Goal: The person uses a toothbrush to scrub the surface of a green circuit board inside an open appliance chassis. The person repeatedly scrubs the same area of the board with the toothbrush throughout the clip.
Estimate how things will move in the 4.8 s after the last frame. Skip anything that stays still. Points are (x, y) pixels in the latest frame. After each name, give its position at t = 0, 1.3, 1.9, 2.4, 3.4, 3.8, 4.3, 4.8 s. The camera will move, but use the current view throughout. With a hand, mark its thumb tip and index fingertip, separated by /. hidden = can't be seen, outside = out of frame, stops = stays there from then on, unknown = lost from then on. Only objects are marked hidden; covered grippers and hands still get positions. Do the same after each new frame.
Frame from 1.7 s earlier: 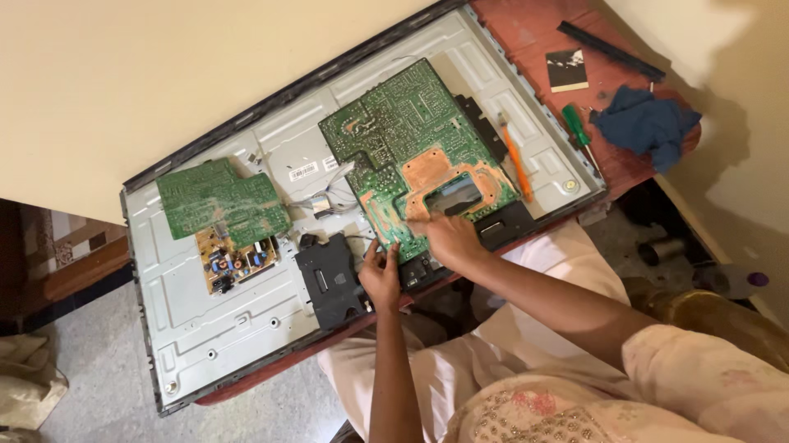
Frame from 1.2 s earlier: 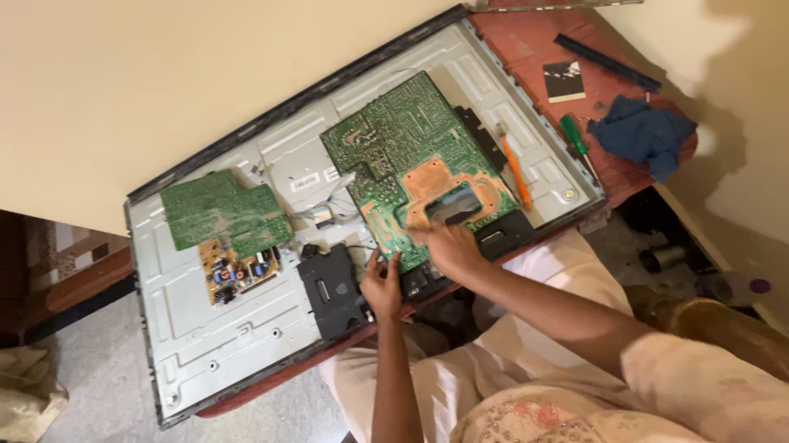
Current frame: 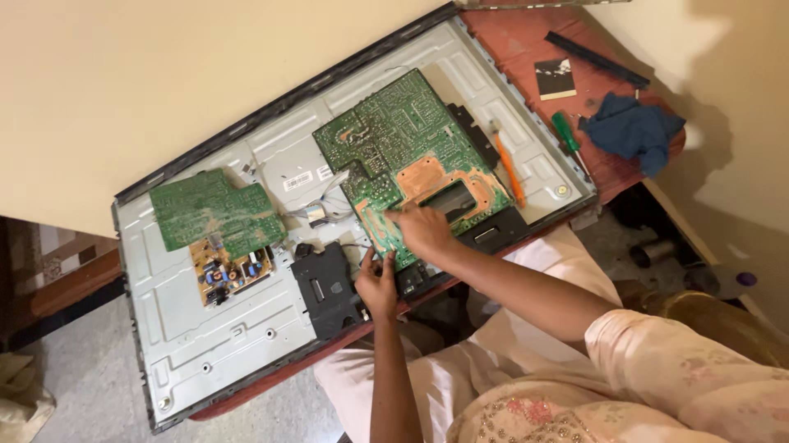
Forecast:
orange toothbrush: (508, 162) (508, 162) (508, 162) (508, 162) (508, 162) (508, 162) (520, 151) (391, 263)
white toothbrush: (397, 218) (400, 220) (403, 214) (408, 228) (404, 213) (482, 170) hidden hidden
left hand: (391, 253)/(374, 246) (389, 253)/(373, 247) (391, 253)/(374, 247) (392, 253)/(375, 247) (391, 250)/(373, 245) (387, 253)/(373, 247) (365, 256)/(359, 239) (362, 257)/(343, 240)
right hand: (405, 217)/(385, 208) (400, 221)/(389, 211) (411, 217)/(396, 210) (412, 232)/(397, 224) (403, 218)/(396, 217) (483, 166)/(491, 157) (519, 157)/(529, 140) (405, 258)/(381, 246)

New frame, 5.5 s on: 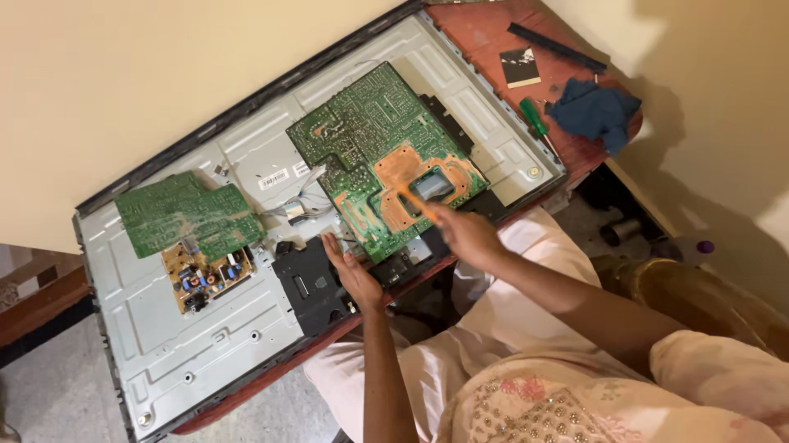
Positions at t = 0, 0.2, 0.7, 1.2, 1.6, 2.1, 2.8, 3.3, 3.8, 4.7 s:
orange toothbrush: (419, 206) (391, 262) (389, 269) (375, 255) (366, 250) (346, 233) (508, 137) (506, 152) stops
left hand: (345, 255)/(322, 237) (344, 253)/(321, 236) (344, 253)/(322, 237) (345, 251)/(320, 233) (344, 250)/(330, 231) (346, 251)/(347, 232) (350, 247)/(345, 232) (352, 247)/(344, 231) (367, 244)/(352, 230) (365, 243)/(349, 230)
right hand: (443, 227)/(427, 208) (410, 272)/(383, 257) (417, 276)/(393, 261) (396, 259)/(378, 244) (386, 256)/(370, 243) (369, 237)/(350, 224) (510, 144)/(506, 133) (489, 180)/(472, 168) (397, 231)/(378, 231) (396, 238)/(380, 236)

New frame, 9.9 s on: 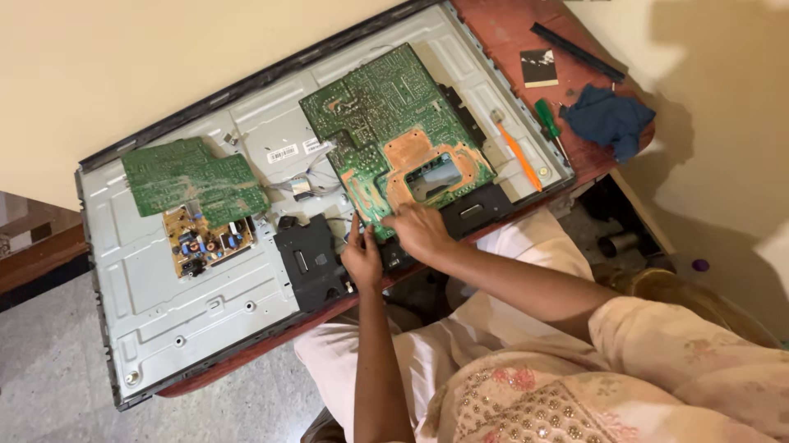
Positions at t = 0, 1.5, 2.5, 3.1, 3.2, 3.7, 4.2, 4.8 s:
right hand: (407, 229)/(390, 227) (400, 224)/(385, 221) (407, 236)/(389, 228) (396, 225)/(388, 217) (396, 223)/(386, 217) (389, 225)/(380, 220) (403, 226)/(381, 219) (398, 219)/(379, 213)

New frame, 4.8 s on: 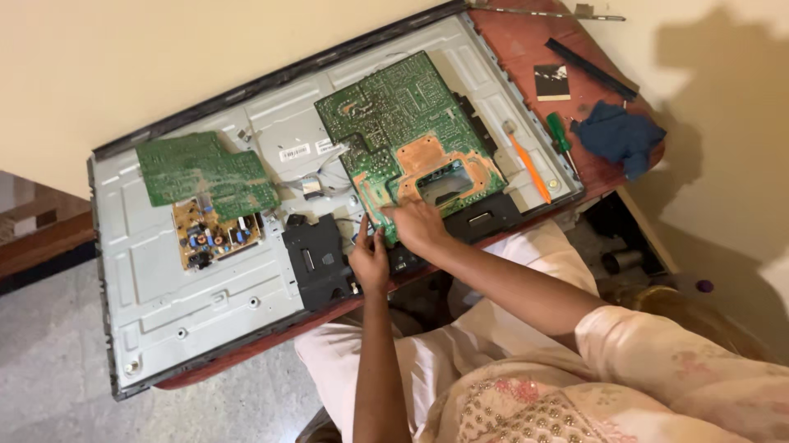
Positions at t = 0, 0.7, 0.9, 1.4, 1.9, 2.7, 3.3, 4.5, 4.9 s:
white toothbrush: (392, 214) (411, 230) (391, 205) (398, 213) (383, 198) (376, 187) (389, 204) (390, 203) (382, 191)
right hand: (404, 218)/(384, 211) (421, 234)/(399, 225) (397, 205)/(383, 200) (411, 219)/(390, 216) (389, 200)/(375, 197) (385, 188)/(369, 187) (394, 206)/(378, 199) (390, 203)/(375, 197) (387, 195)/(378, 189)

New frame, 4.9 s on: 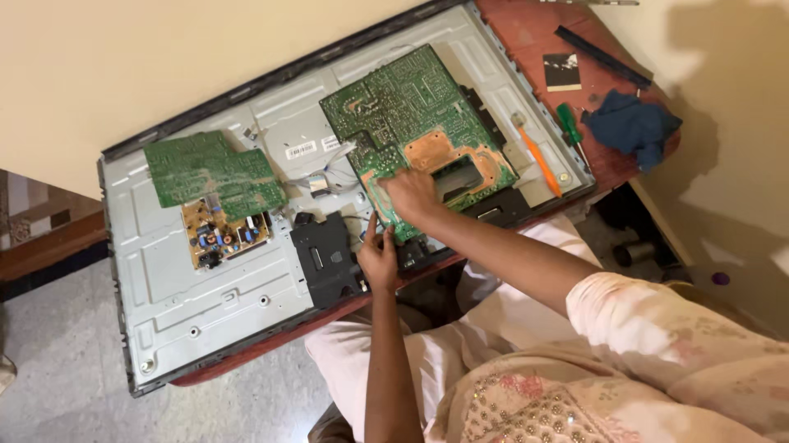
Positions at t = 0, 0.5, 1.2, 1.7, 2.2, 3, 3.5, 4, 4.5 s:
white toothbrush: (387, 186) (383, 192) (393, 196) (387, 190) (397, 205) (393, 195) (402, 206) (406, 209) (402, 202)
right hand: (391, 189)/(383, 184) (387, 201)/(390, 195) (401, 199)/(385, 194) (397, 194)/(380, 188) (397, 206)/(386, 200) (401, 198)/(381, 191) (414, 210)/(393, 203) (405, 203)/(391, 199) (404, 204)/(393, 198)

